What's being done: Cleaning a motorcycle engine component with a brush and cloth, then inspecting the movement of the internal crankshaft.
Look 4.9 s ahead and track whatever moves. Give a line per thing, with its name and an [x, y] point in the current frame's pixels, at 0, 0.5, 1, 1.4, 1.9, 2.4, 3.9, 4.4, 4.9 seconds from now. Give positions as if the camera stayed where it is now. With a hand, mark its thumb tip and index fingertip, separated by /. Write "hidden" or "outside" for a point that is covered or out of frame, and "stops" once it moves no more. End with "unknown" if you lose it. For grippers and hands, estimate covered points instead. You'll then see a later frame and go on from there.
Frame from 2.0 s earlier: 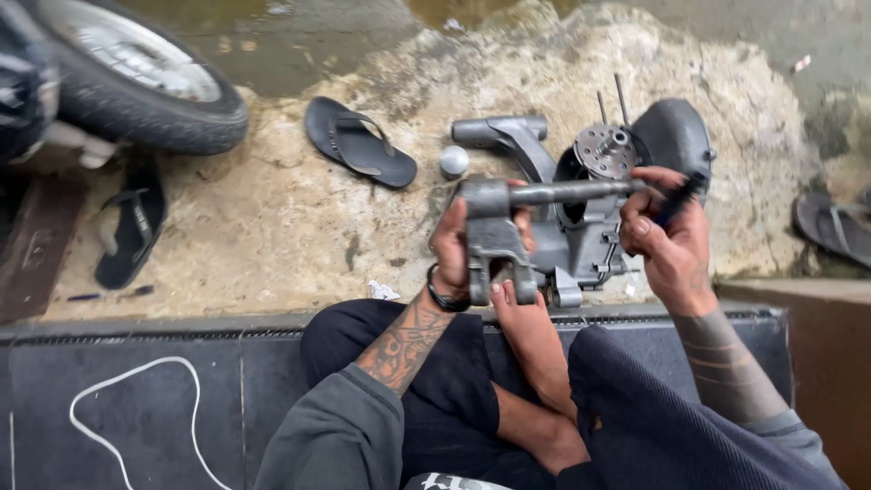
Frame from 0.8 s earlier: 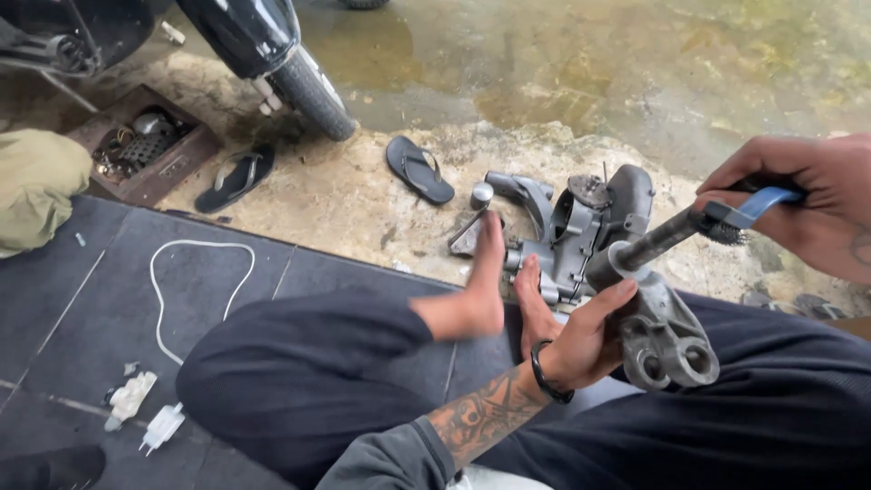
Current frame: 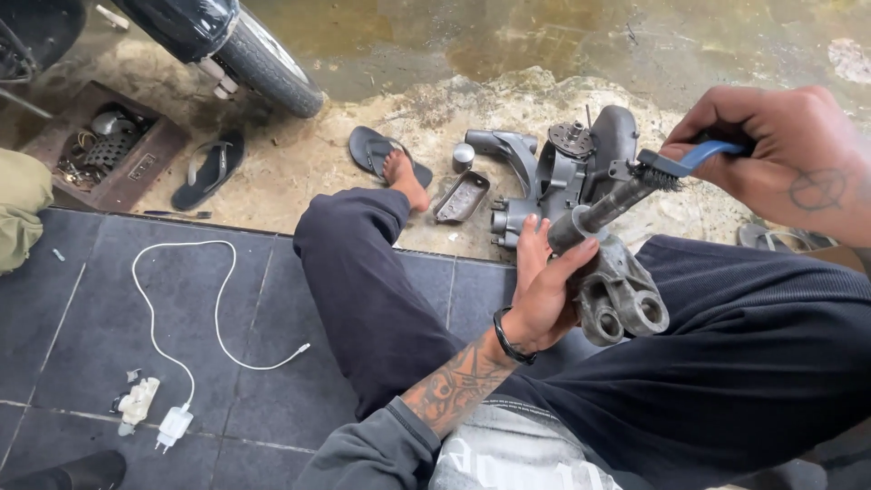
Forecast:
grey metal forked arm with shaft: [608, 269] [562, 231] [573, 119] [566, 75] [543, 77] [517, 52] [543, 55] outside outside
blue-handled brush: [697, 157] [692, 73] outside outside outside outside [609, 1] [652, 19] [647, 98]
grey engine crankcase: [561, 184] [561, 184] [561, 184] [561, 184] [561, 184] [561, 184] [561, 184] [561, 184] [583, 125]
left hand: [587, 240]/[535, 215] [502, 200]/[557, 205] [545, 58]/[594, 47] [540, 32]/[581, 38] [523, 34]/[569, 51] [490, 24]/[521, 17] [523, 21]/[553, 32] outside outside
right hand: [669, 160]/[675, 146] [688, 95]/[687, 104] outside outside outside outside/[618, 15] outside/[629, 5] outside/[670, 22] [614, 125]/[644, 122]

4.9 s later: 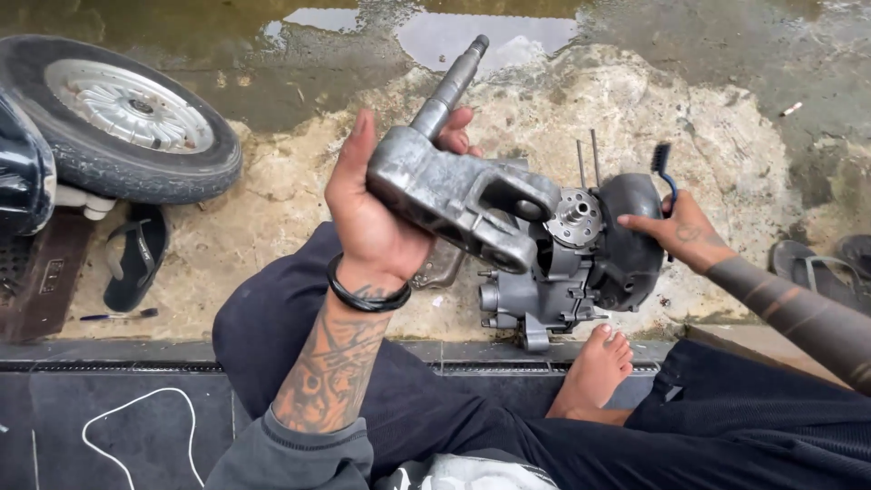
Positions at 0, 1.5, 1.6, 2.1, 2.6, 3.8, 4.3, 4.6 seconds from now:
grey metal forked arm with shaft: [442, 188] [468, 227] [469, 220] [458, 216] [492, 182] [517, 162] [523, 177] [534, 183]
blue-handled brush: [668, 180] [649, 127] [645, 120] [640, 81] [605, 55] outside [598, 145] [598, 150]
grey engine crankcase: [578, 256] [606, 238] [609, 227] [618, 181] [597, 150] [579, 153] stops
left hand: [362, 119]/[451, 123] [436, 165]/[473, 169] [439, 161]/[475, 164] [432, 158]/[474, 186] [453, 130]/[486, 124] [454, 121]/[504, 96] [473, 133]/[517, 114] [487, 137]/[545, 129]
right hand: [622, 218]/[663, 212] [625, 183]/[662, 161] [623, 174]/[661, 149] [628, 132]/[659, 102] [607, 98]/[632, 64] [654, 9]/[654, 51] [593, 147]/[617, 160] [593, 164]/[619, 155]

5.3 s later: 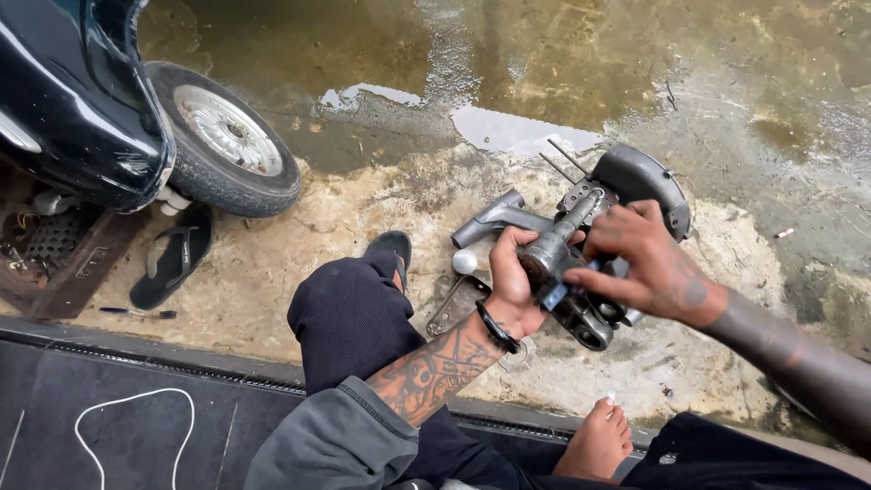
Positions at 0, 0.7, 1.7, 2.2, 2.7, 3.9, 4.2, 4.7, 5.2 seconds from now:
grey metal forked arm with shaft: [554, 268] [569, 270] [562, 288] [534, 287] [545, 296] [578, 260] [578, 263] [556, 261] [554, 277]
blue-handled brush: [572, 282] [612, 210] [593, 238] [616, 205] [640, 185] [646, 183] [641, 188] [603, 249] [605, 243]
left hand: [535, 227]/[582, 227] [549, 222]/[580, 229] [547, 252]/[577, 233] [528, 267]/[554, 242] [545, 261]/[574, 240] [560, 213]/[593, 209] [563, 220]/[592, 213] [545, 207]/[592, 203] [536, 223]/[567, 229]
right hand: [565, 282]/[594, 274] [619, 205]/[643, 204] [602, 240]/[615, 231] [622, 212]/[636, 207] [627, 190]/[648, 188] [643, 188]/[659, 187] [634, 192]/[653, 195] [608, 250]/[621, 244] [608, 243]/[625, 243]

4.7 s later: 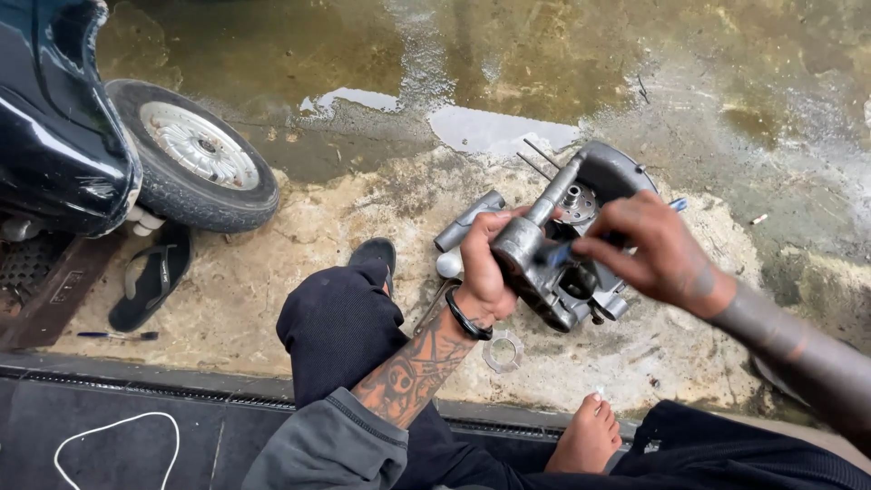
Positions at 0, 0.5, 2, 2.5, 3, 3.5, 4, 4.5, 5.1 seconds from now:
grey metal forked arm with shaft: [527, 264] [527, 279] [529, 269] [530, 268] [537, 274] [544, 273] [537, 281] [537, 283] [544, 290]
blue-handled brush: [572, 249] [574, 243] [571, 273] [562, 273] [572, 256] [590, 225] [572, 242] [562, 276] [566, 262]
left hand: [512, 211]/[558, 204] [506, 226]/[537, 231] [503, 219]/[551, 229] [508, 218]/[551, 229] [512, 224]/[550, 236] [515, 222]/[528, 248] [510, 228]/[523, 250] [523, 236]/[540, 250] [521, 232]/[532, 256]
right hand: [577, 249]/[589, 243] [576, 242]/[593, 241] [565, 278]/[572, 277] [553, 279]/[561, 275] [563, 252]/[582, 255] [578, 225]/[591, 225] [553, 243]/[574, 245] [547, 284]/[554, 278] [548, 263]/[563, 261]

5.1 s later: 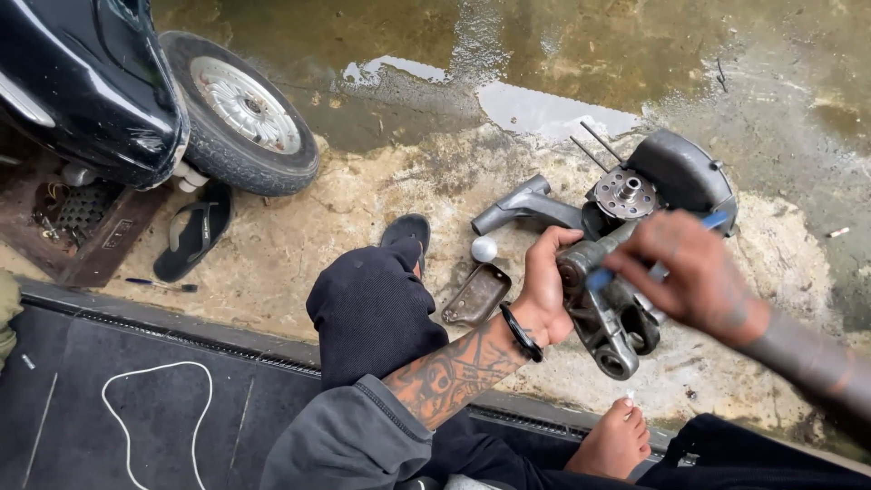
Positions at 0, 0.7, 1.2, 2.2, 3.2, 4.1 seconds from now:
blue-handled brush: [626, 265] [628, 237] [639, 212] [636, 219] [632, 228] [649, 216]
left hand: [577, 228]/[586, 255] [578, 227]/[593, 249] [575, 230]/[612, 244] stops
right hand: [606, 265]/[623, 264] [626, 232]/[635, 233] [641, 213]/[660, 223] [643, 216]/[655, 233] [637, 232]/[646, 244] [659, 216]/[663, 234]

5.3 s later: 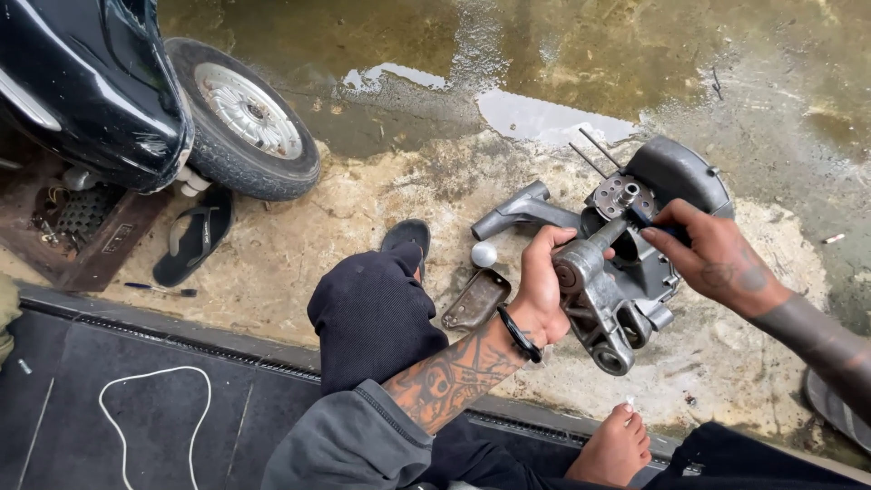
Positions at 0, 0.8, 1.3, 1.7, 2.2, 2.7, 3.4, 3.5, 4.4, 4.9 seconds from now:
blue-handled brush: [651, 225] [628, 253] [655, 223] [636, 237] [656, 221] [633, 249] [649, 223] [644, 229] [646, 225] [636, 230]
left hand: [570, 231]/[607, 248] [571, 230]/[595, 253] [571, 232]/[604, 249] [570, 231]/[609, 253] [574, 231]/[607, 247] [569, 228]/[589, 250] [570, 232]/[613, 252] stops
right hand: [647, 235]/[659, 236] [631, 255]/[637, 257] [653, 235]/[662, 240] [637, 252]/[641, 254] [653, 232]/[660, 238] [636, 253]/[633, 257] [646, 232]/[651, 239] [642, 242]/[651, 245] [646, 238]/[652, 240] [640, 242]/[638, 241]

